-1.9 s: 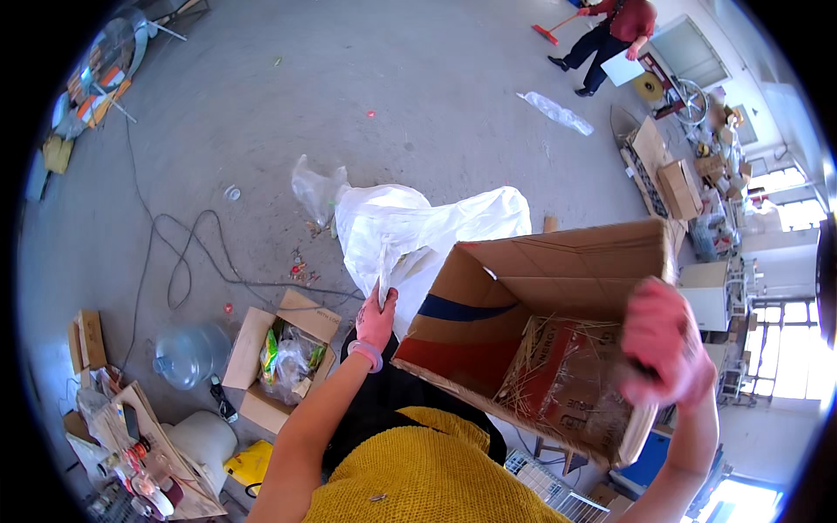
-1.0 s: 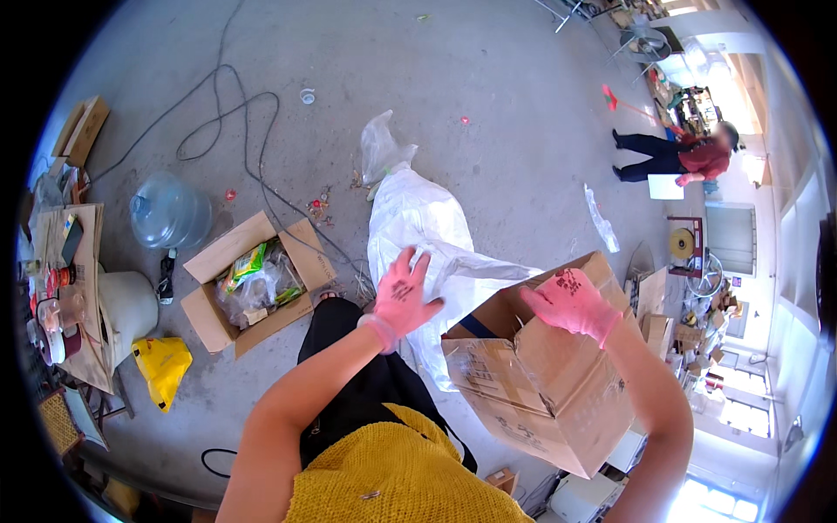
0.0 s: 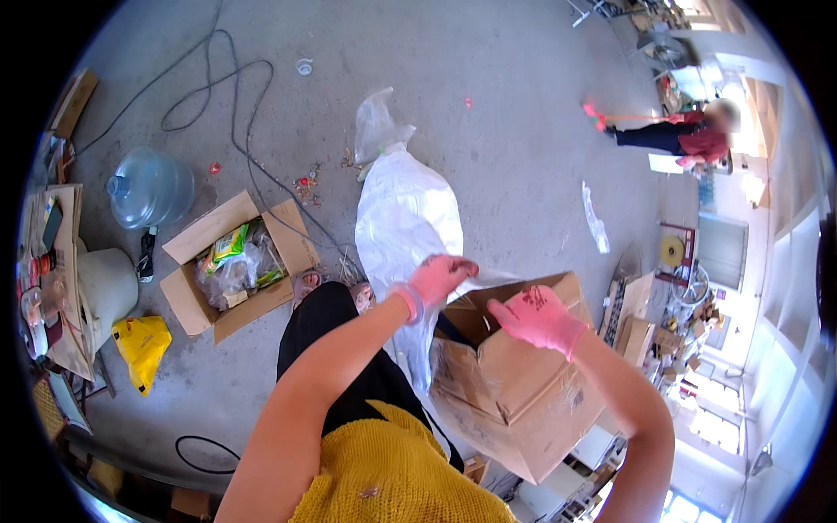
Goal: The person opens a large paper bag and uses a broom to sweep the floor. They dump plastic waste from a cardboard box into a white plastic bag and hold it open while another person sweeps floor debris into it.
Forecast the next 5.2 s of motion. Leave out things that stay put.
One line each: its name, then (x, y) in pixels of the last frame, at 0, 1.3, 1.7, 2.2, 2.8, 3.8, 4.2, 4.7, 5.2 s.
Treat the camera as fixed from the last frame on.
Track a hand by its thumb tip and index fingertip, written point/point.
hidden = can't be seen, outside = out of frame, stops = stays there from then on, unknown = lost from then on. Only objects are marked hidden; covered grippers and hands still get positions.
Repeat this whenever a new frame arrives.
large white woven sack: (408, 229) (402, 229) (402, 228) (406, 233) (442, 227) stops
printed cardboard box with blue stripe: (517, 373) (515, 370) (512, 365) (499, 369) (503, 386) (537, 364) (539, 365) (534, 364) (532, 359)
bunch of thin wooden sticks: (477, 394) (477, 394) (477, 394) (477, 394) (477, 394) (444, 378) (446, 375) (430, 367) (423, 360)
left hand: (467, 267)/(467, 267) (454, 270)/(454, 272) (450, 274)/(448, 275) (431, 279)/(431, 275) (441, 309)/(456, 287) (443, 373)/(449, 375) (446, 365)/(452, 363) (432, 360)/(431, 359) (429, 357)/(431, 354)
right hand: (507, 314)/(507, 311) (505, 386)/(519, 387) (476, 354)/(486, 354) (497, 406)/(521, 410) (501, 443)/(527, 445) (548, 435)/(569, 435) (552, 432)/(569, 432) (554, 434)/(569, 434) (540, 431)/(566, 424)

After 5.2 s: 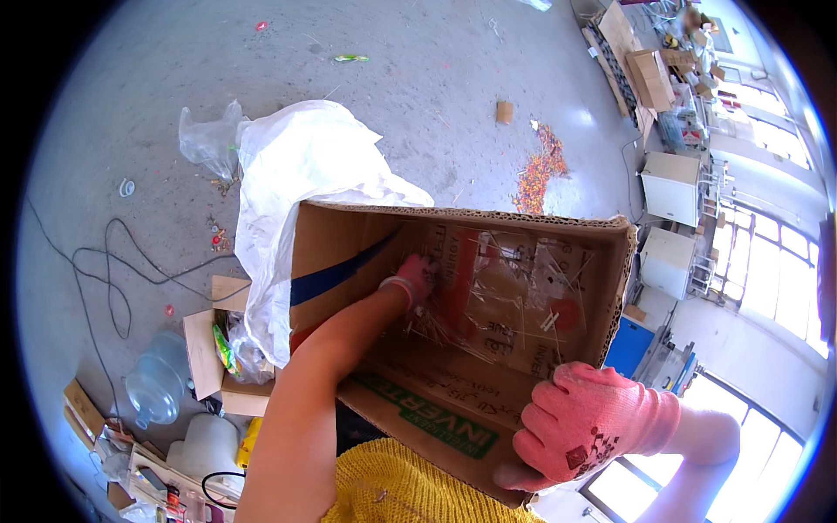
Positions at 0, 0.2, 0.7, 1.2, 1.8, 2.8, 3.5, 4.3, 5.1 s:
large white woven sack: (307, 170) (307, 170) (307, 170) (307, 170) (307, 170) (307, 170) (307, 170) (314, 236) (306, 188)
printed cardboard box with blue stripe: (464, 329) (460, 331) (451, 340) (447, 338) (458, 329) (453, 322) (499, 331) (543, 380) (485, 459)
bunch of thin wooden sticks: (425, 290) (432, 306) (437, 313) (427, 312) (420, 313) (427, 284) (418, 258) hidden hidden
left hand: (428, 283)/(431, 275) (424, 303)/(429, 292) (429, 311)/(435, 309) (430, 310)/(429, 309) (419, 321)/(426, 319) (417, 283)/(424, 277) (431, 259)/(433, 256) (324, 276)/(305, 260) (280, 226)/(278, 203)
right hand: (507, 467)/(559, 434) (502, 465)/(556, 430) (511, 478)/(554, 448) (504, 491)/(555, 453) (508, 478)/(558, 446) (504, 473)/(557, 452) (521, 487)/(581, 463) (563, 475)/(602, 473) (512, 460)/(499, 464)

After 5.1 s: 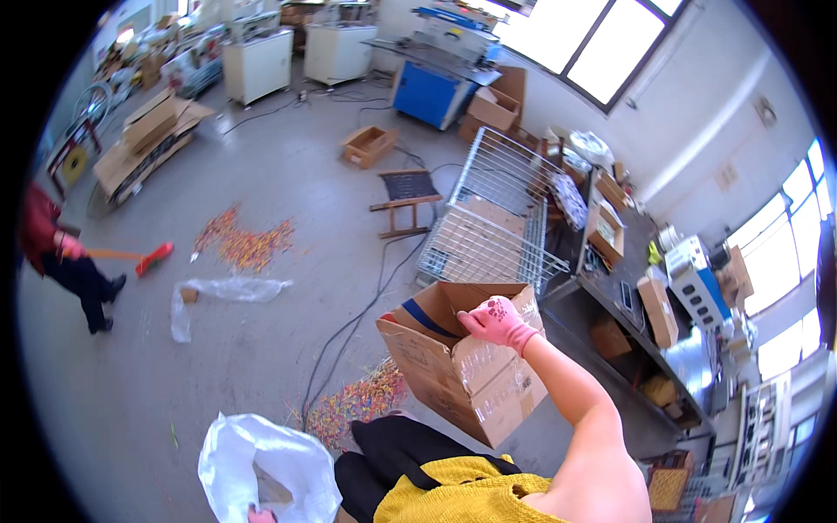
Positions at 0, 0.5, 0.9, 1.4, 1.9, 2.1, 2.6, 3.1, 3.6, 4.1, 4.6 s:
large white woven sack: (268, 471) (280, 412) hidden hidden hidden (264, 470) stops
printed cardboard box with blue stripe: (468, 360) (570, 315) (639, 339) (699, 309) (694, 254) (674, 261) (674, 275) hidden hidden hidden hidden
plain cardboard box with open flaps: outside outside outside outside outside outside outside outside outside outside (442, 512)
left hand: (271, 505)/(261, 502) (307, 425)/(291, 425) (342, 339)/(325, 329) (375, 405)/(360, 400) (471, 410)/(448, 414) (493, 410)/(465, 412) outside outside outside outside outside
right hand: (474, 320)/(489, 329) (574, 283)/(578, 299) (655, 311)/(653, 329) (736, 276)/(731, 290) (711, 227)/(710, 237) (688, 253)/(687, 257) (653, 253)/(655, 243) (530, 343)/(514, 334) (474, 500)/(463, 486) (446, 511)/(447, 501) (462, 467)/(462, 458)

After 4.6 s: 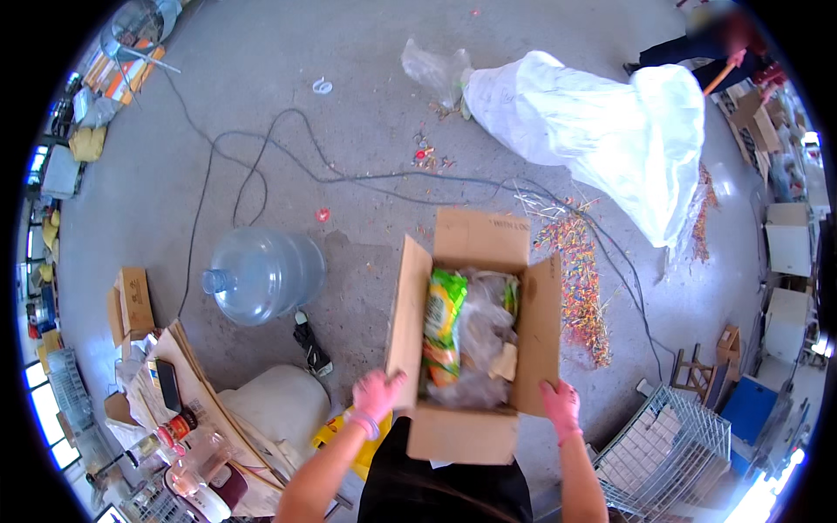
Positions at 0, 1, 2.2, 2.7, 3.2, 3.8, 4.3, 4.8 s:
large white woven sack: (602, 131) (602, 131) (602, 131) (602, 131) (588, 104) (596, 120) (584, 128) (606, 95)
plain cardboard box with open flaps: (471, 333) (740, 380) (725, 253) (702, 242) (696, 248) (717, 256) (717, 256) (757, 193)
left hand: (407, 374)/(388, 384) (711, 449)/(694, 448) (755, 295)/(746, 308) (736, 250)/(724, 272) (657, 112)/(640, 73) (710, 169)/(709, 155) (681, 234)/(684, 219) (725, 135)/(723, 113)
right hand: (546, 384)/(549, 386) (796, 394)/(794, 399) (764, 214)/(757, 207) (734, 214)/(727, 212) (730, 236)/(724, 237) (751, 218)/(746, 218) (751, 192)/(749, 194) (774, 116)/(773, 122)

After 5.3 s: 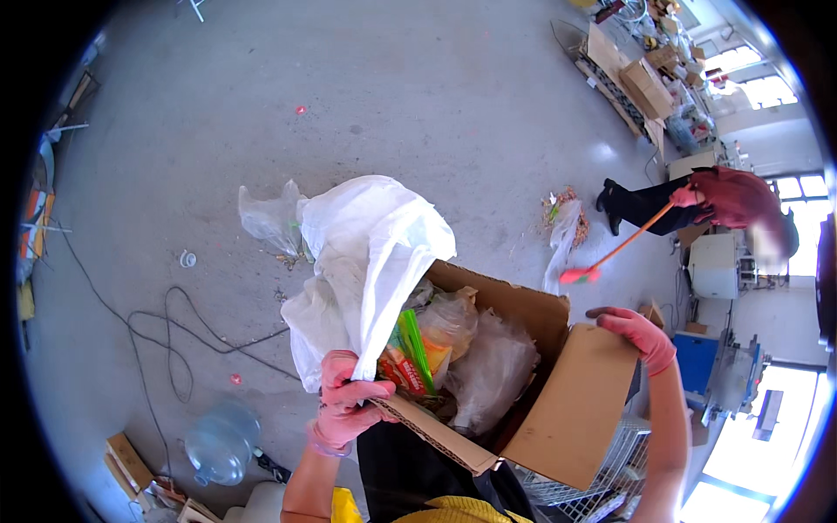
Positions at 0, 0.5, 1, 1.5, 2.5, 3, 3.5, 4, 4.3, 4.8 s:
large white woven sack: (366, 261) (357, 238) (350, 258) (353, 246) (342, 271) (341, 264) (359, 259) stops
plain cardboard box with open flaps: (490, 366) (517, 372) (518, 351) (545, 330) (509, 352) (502, 311) (503, 309) (513, 321) (503, 316) (511, 301)
left hand: (397, 414)/(385, 393) (366, 412)/(355, 383) (404, 380)/(395, 358) (430, 364)/(422, 339) (403, 390)/(398, 369) (369, 383)/(315, 360) (434, 366)/(438, 358) (458, 376)/(464, 367) (460, 376)/(465, 365) (464, 366)/(466, 357)
right hand: (608, 317)/(591, 322) (702, 286)/(682, 297) (701, 245)/(661, 257) (698, 175)/(663, 216) (690, 129)/(666, 195) (634, 136)/(613, 172) (599, 149)/(570, 112) (587, 126)/(537, 109) (563, 114)/(505, 100) (542, 112)/(480, 80)

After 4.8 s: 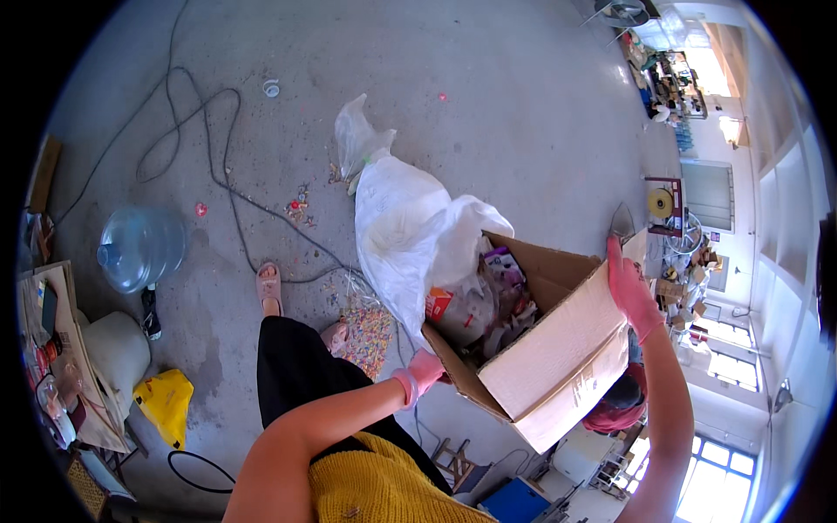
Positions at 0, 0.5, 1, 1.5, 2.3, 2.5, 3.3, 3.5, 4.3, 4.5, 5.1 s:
plain cardboard box with open flaps: (534, 333) (534, 335) (534, 325) (516, 312) (517, 305) (522, 312) (509, 307) (510, 307) (496, 315) (492, 317) (496, 331)
left hand: (457, 355)/(458, 351) (456, 346)/(465, 341) (457, 343)/(464, 339) (453, 352)/(454, 344) (428, 337)/(434, 332) (450, 340)/(452, 342) (441, 344)/(448, 340) (441, 350)/(449, 347) (422, 341)/(425, 338) (421, 343)/(423, 340) (424, 354)/(429, 348)
right hand: (620, 267)/(615, 234) (634, 256)/(613, 232) (619, 246)/(619, 215) (584, 221)/(569, 193) (584, 195)/(574, 162) (592, 199)/(570, 178) (586, 214)/(587, 191) (535, 202)/(550, 192) (562, 220)/(549, 189) (559, 222)/(557, 201) (588, 295)/(584, 263)

